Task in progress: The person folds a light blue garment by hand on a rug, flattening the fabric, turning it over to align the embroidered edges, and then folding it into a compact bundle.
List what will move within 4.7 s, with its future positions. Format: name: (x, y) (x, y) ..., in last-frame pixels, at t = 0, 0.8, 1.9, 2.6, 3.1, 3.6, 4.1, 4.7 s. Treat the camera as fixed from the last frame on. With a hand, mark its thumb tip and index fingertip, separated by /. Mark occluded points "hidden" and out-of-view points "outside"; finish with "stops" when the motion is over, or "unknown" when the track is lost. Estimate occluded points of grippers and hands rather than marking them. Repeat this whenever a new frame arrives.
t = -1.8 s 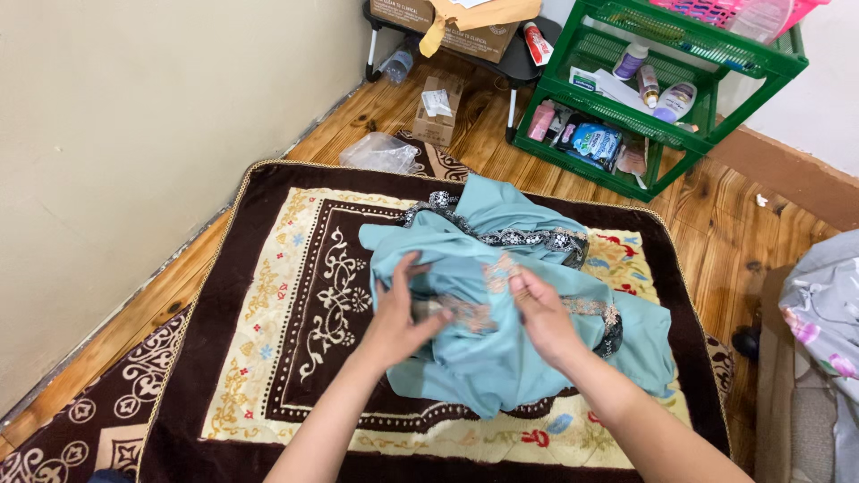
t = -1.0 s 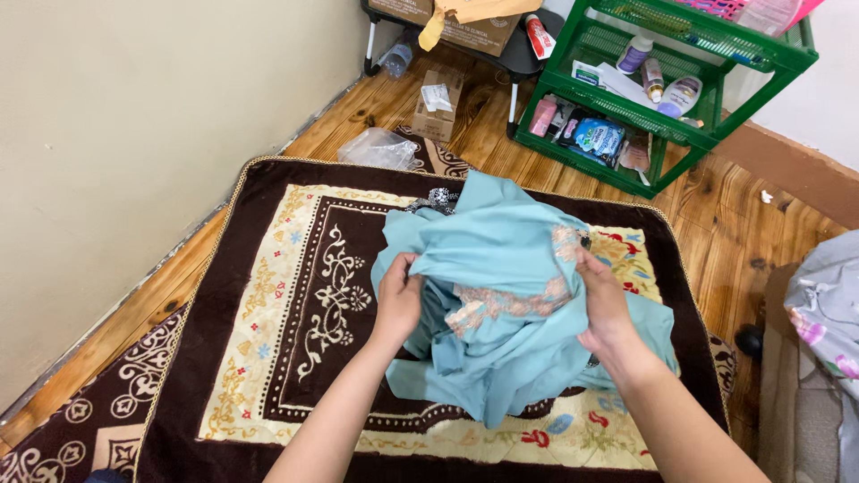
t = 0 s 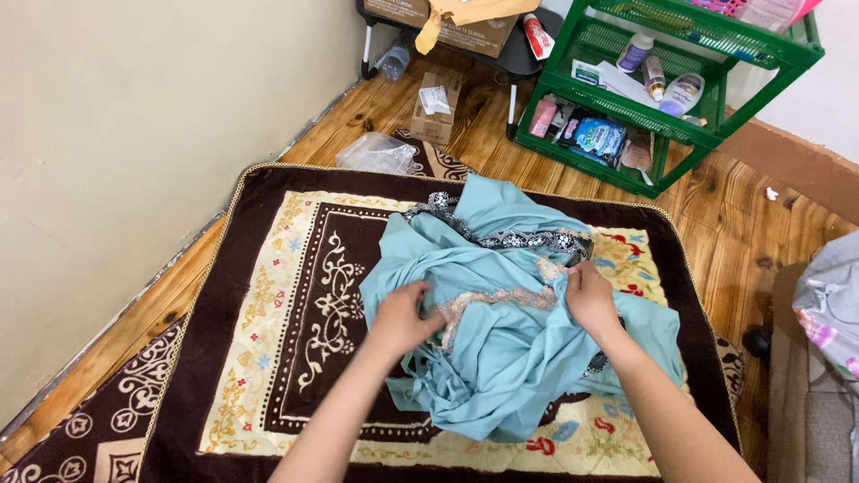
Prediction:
light blue garment with lace and embroidered trim: (489, 306) (487, 313) (456, 313) (455, 306) (456, 320) (457, 314) (481, 313) (506, 313)
left hand: (442, 316)/(431, 289) (399, 279)/(395, 273) (363, 311)/(338, 327) (207, 274)/(202, 283) (282, 306)/(234, 284) (340, 340)/(350, 323) (420, 348)/(423, 330) (402, 362)/(393, 347)
right hand: (571, 269)/(573, 272) (596, 267)/(594, 272) (555, 322)/(584, 298) (705, 270)/(702, 276) (622, 306)/(645, 274) (541, 347)/(531, 326) (458, 361)/(459, 306) (540, 329)/(523, 315)

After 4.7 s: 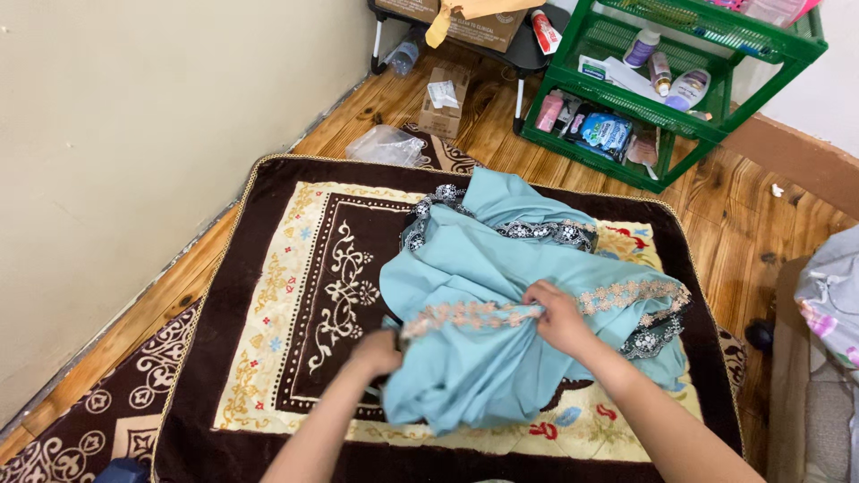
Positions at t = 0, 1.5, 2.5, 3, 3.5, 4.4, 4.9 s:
light blue garment with lace and embroidered trim: (510, 303) (462, 298) (465, 304) (463, 313) (455, 345) (457, 219) (477, 295)
left hand: (407, 352)/(398, 337) (212, 271)/(228, 262) (383, 338)/(394, 317) (391, 330)/(402, 313) (317, 436)/(340, 370) (235, 305)/(224, 302) (355, 371)/(348, 365)
right hand: (543, 318)/(527, 304) (557, 352)/(551, 327) (525, 344)/(530, 324) (525, 365)/(536, 341) (552, 468)/(542, 440) (663, 342)/(661, 337) (521, 402)/(524, 405)

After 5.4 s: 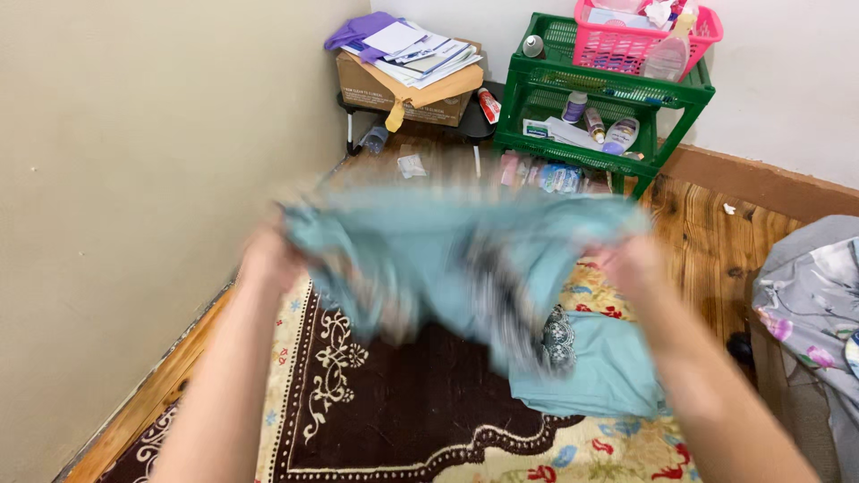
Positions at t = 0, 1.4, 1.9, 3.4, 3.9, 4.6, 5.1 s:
light blue garment with lace and embroidered trim: (450, 262) (460, 316) (453, 305) (429, 295) (417, 319) (396, 319) (393, 319)
left hand: (293, 216)/(305, 221) (191, 417)/(181, 433) (442, 349)/(436, 317) (280, 325)/(262, 309) (352, 372)/(341, 335) (378, 388)/(379, 371) (371, 461)/(401, 425)
right hand: (596, 236)/(577, 231) (682, 338)/(680, 338) (485, 360)/(455, 317) (589, 290)/(602, 272) (533, 372)/(515, 358) (474, 360)/(453, 321) (427, 359)/(409, 359)

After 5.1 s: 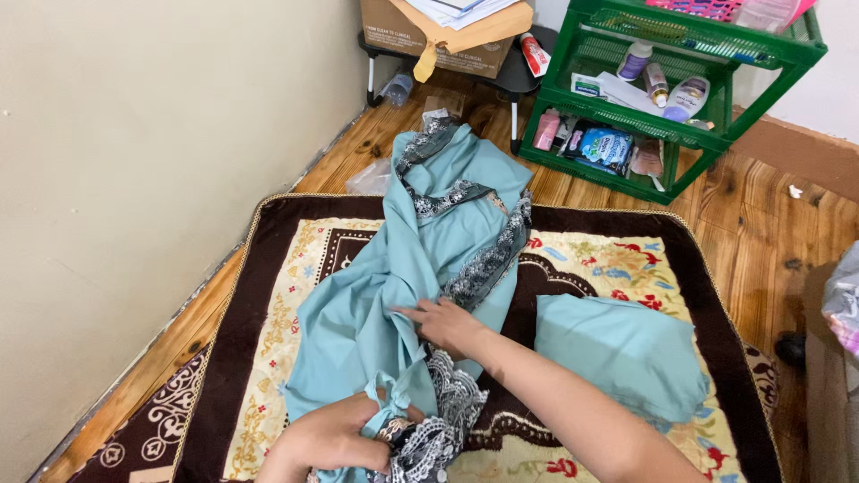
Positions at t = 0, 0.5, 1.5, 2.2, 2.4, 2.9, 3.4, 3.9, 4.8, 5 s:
light blue garment with lace and embroidered trim: (409, 295) (406, 310) (392, 358) (368, 230) (453, 199) (446, 271) (443, 275) (450, 278) (439, 270) (442, 282)
left hand: (382, 456)/(415, 416) (307, 388)/(306, 357) (173, 327)/(158, 327) (118, 306)/(61, 312) (95, 314)/(41, 327) (266, 385)/(279, 354) (358, 389)/(341, 331) (285, 349)/(285, 333) (412, 317)/(409, 297) (444, 381)/(439, 319)
right hand: (442, 337)/(422, 336) (477, 350)/(463, 322) (511, 410)/(463, 374) (679, 148)/(699, 128) (728, 163)/(785, 151) (597, 334)/(575, 303) (582, 272)/(582, 247) (658, 305)/(654, 292) (611, 293)/(612, 281) (532, 371)/(553, 374)

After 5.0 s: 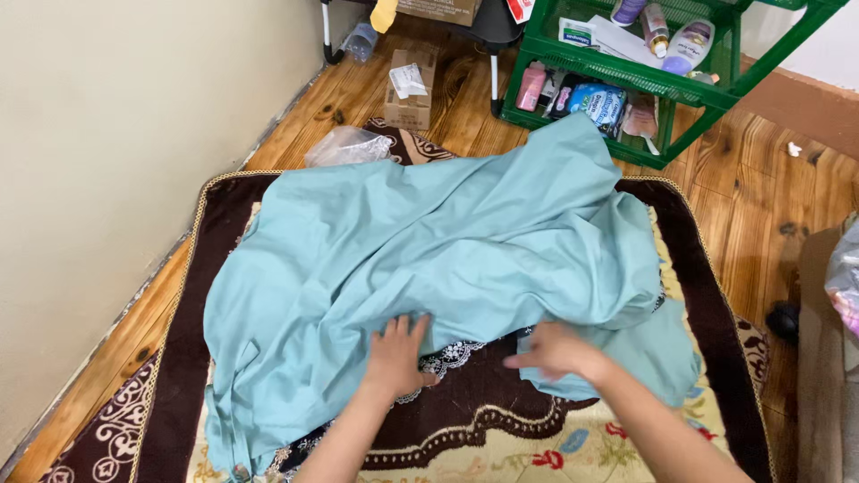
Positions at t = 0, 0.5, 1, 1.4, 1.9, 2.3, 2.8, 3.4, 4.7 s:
light blue garment with lace and embroidered trim: (423, 268) (427, 302) (458, 307) (468, 315) (471, 315) (458, 310) (466, 295) (485, 286) (495, 440)
left hand: (427, 376)/(421, 310) (470, 435)/(467, 410) (392, 324)/(398, 290) (401, 403)/(396, 394) (427, 330)/(407, 308) (388, 295)/(369, 277) (274, 182)/(291, 176) outside unknown
right hand: (521, 360)/(543, 361) (491, 315)/(489, 319) (545, 326)/(538, 321) (545, 329)/(548, 333) (498, 356)/(512, 343) (530, 324)/(522, 319) (597, 210)/(583, 199) outside outside

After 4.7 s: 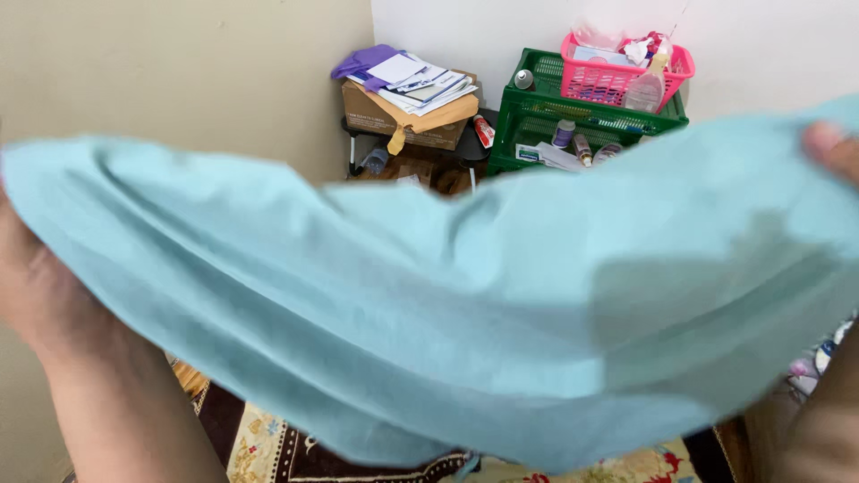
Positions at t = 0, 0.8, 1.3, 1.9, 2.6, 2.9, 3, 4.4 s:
light blue garment with lace and embroidered trim: (450, 302) (462, 330) (458, 385) (460, 391) (470, 396) (469, 394) (465, 391) (457, 345)
left hand: (80, 154)/(68, 140) (296, 273)/(308, 258) (364, 349)/(355, 339) (382, 367)/(356, 344) (358, 342)/(333, 349) (367, 336)/(345, 314) (426, 336)/(408, 305) (377, 334)/(408, 333)
right hand: (738, 170)/(743, 178) (580, 245)/(577, 236) (514, 335)/(523, 326) (522, 344)/(542, 321) (565, 321)/(588, 334) (587, 307)/(601, 305) (541, 313)/(548, 298) (539, 333)/(517, 344)

